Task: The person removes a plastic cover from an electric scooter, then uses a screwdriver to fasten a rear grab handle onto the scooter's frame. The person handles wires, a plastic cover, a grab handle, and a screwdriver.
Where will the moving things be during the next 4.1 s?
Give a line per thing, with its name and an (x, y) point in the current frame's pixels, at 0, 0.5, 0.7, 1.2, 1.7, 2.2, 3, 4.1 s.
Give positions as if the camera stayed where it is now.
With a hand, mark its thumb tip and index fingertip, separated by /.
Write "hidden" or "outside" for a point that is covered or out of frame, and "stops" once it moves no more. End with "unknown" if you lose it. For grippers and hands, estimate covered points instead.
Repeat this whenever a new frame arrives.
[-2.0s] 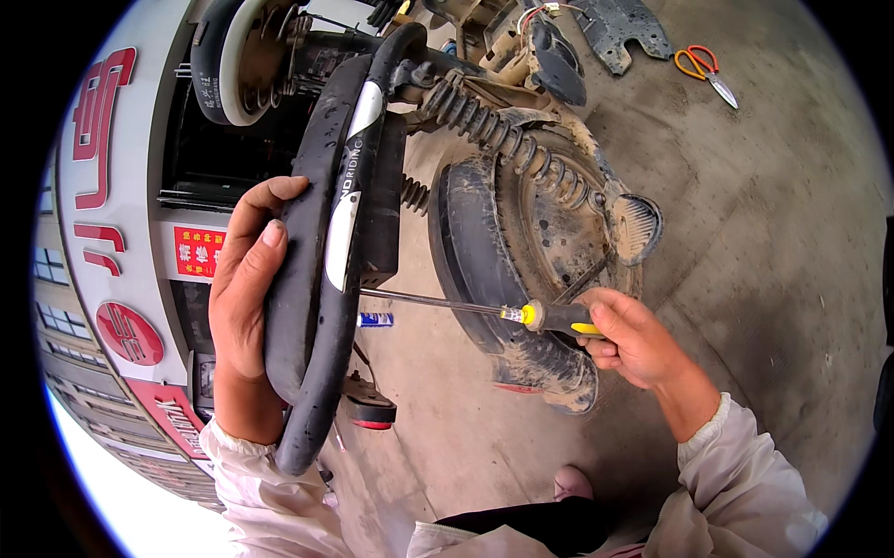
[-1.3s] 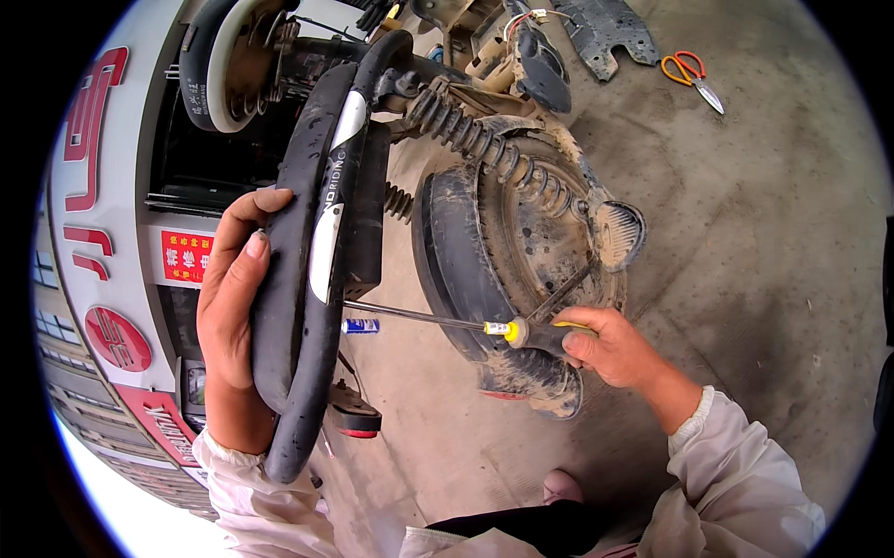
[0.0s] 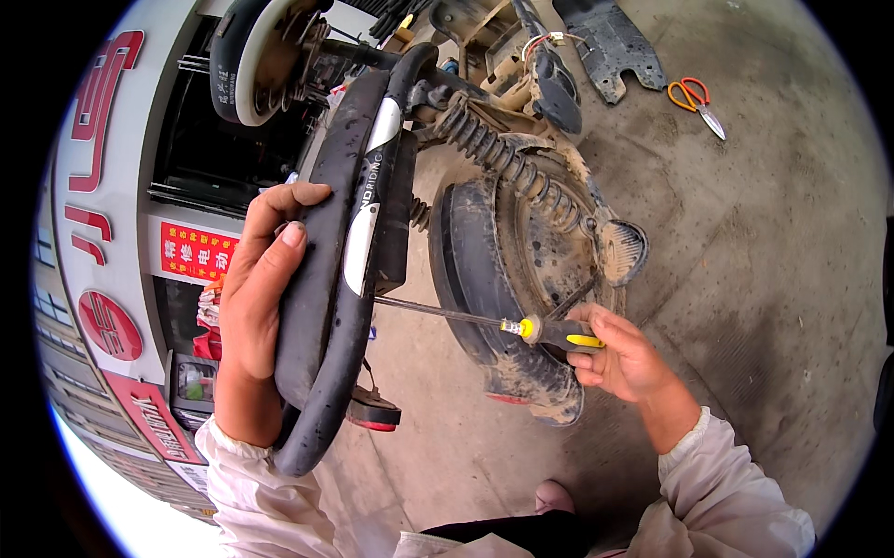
left hand: (291, 218)/(321, 186) (292, 216)/(319, 185) (291, 219)/(322, 185) (292, 216)/(322, 184) (292, 219)/(321, 189) (293, 217)/(323, 186) (294, 219)/(324, 187) (280, 370)/(271, 289)

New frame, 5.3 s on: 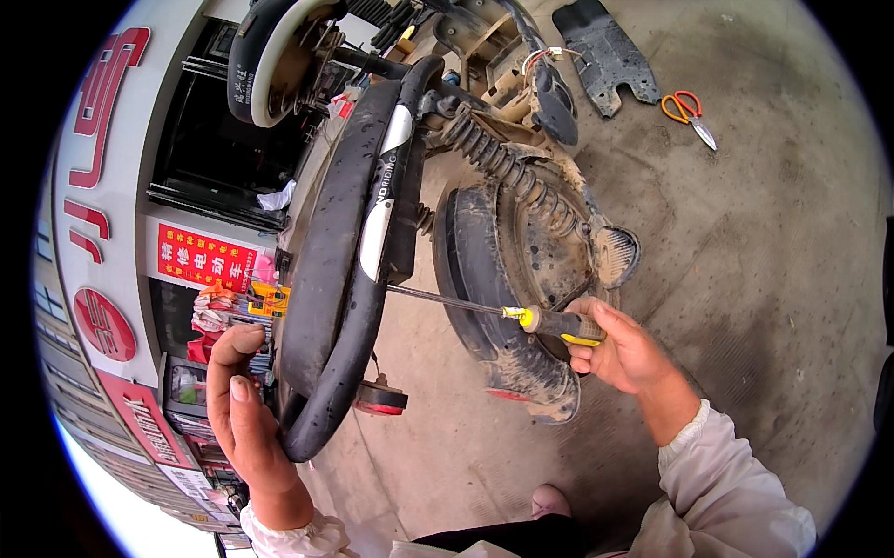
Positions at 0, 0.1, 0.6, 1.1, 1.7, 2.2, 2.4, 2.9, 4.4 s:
left hand: (232, 383)/(246, 330) (233, 383)/(250, 332) (229, 383)/(248, 337) (231, 385)/(252, 342) (235, 382)/(255, 338) (239, 382)/(261, 346) (241, 381)/(266, 347) (240, 382)/(265, 351) (245, 381)/(270, 357)
right hand: (601, 290)/(573, 312) (603, 290)/(575, 313) (596, 308)/(573, 327) (599, 293)/(574, 318) (598, 293)/(574, 310) (593, 297)/(573, 318) (604, 283)/(576, 300) (592, 302)/(575, 318) (588, 300)/(566, 323)

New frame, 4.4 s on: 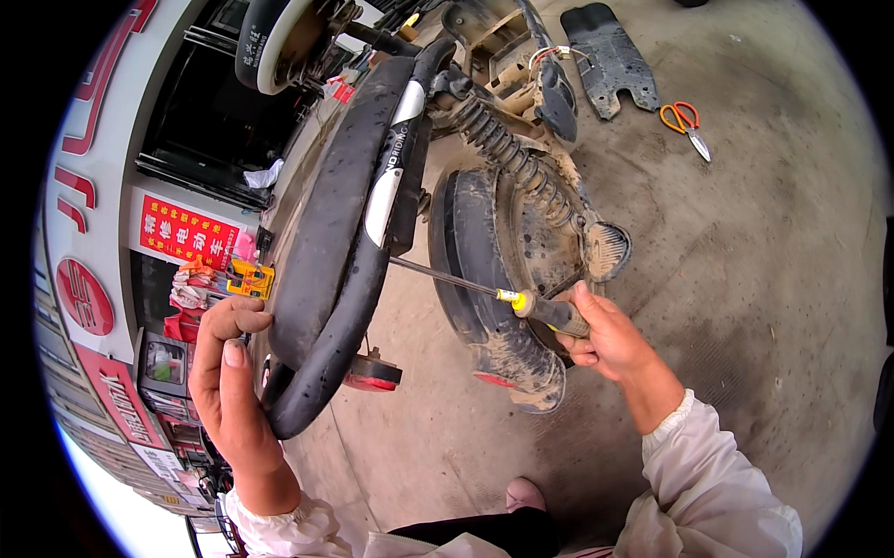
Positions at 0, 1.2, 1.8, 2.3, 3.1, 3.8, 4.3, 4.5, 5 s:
long screwdriver with black and yellow handle: (494, 292) (493, 296) (492, 301) (488, 308) (478, 318) (479, 295) (480, 295) (491, 292) (666, 243)
left hand: (233, 347)/(260, 324) (233, 350)/(259, 328) (231, 351)/(256, 331) (232, 349)/(255, 329) (234, 358)/(253, 330) (238, 359)/(251, 321) (232, 367)/(248, 330) (219, 365)/(240, 325) (339, 372)/(347, 356)
right hand: (581, 290)/(558, 312) (579, 289)/(558, 313) (547, 309)/(553, 338) (524, 337)/(550, 343) (525, 327)/(537, 360) (520, 325)/(536, 300) (527, 319)/(536, 301) (526, 321)/(539, 298) (679, 283)/(675, 304)

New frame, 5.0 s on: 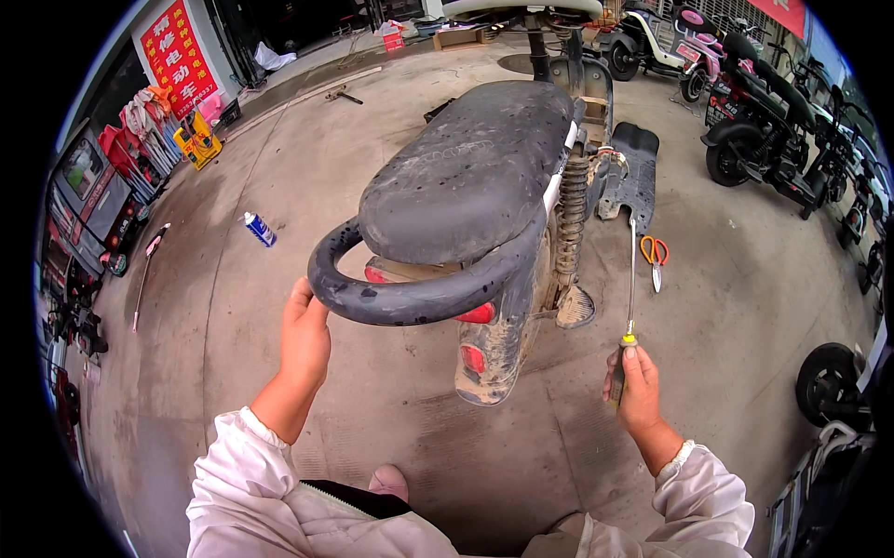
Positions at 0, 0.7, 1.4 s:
long screwdriver with black and yellow handle: (630, 321) (667, 387) (658, 365)
left hand: (322, 283)/(332, 272) (416, 342)/(377, 291) (497, 145)/(523, 121)
right hand: (628, 349)/(614, 363) (662, 440)/(622, 460) (652, 404)/(621, 423)

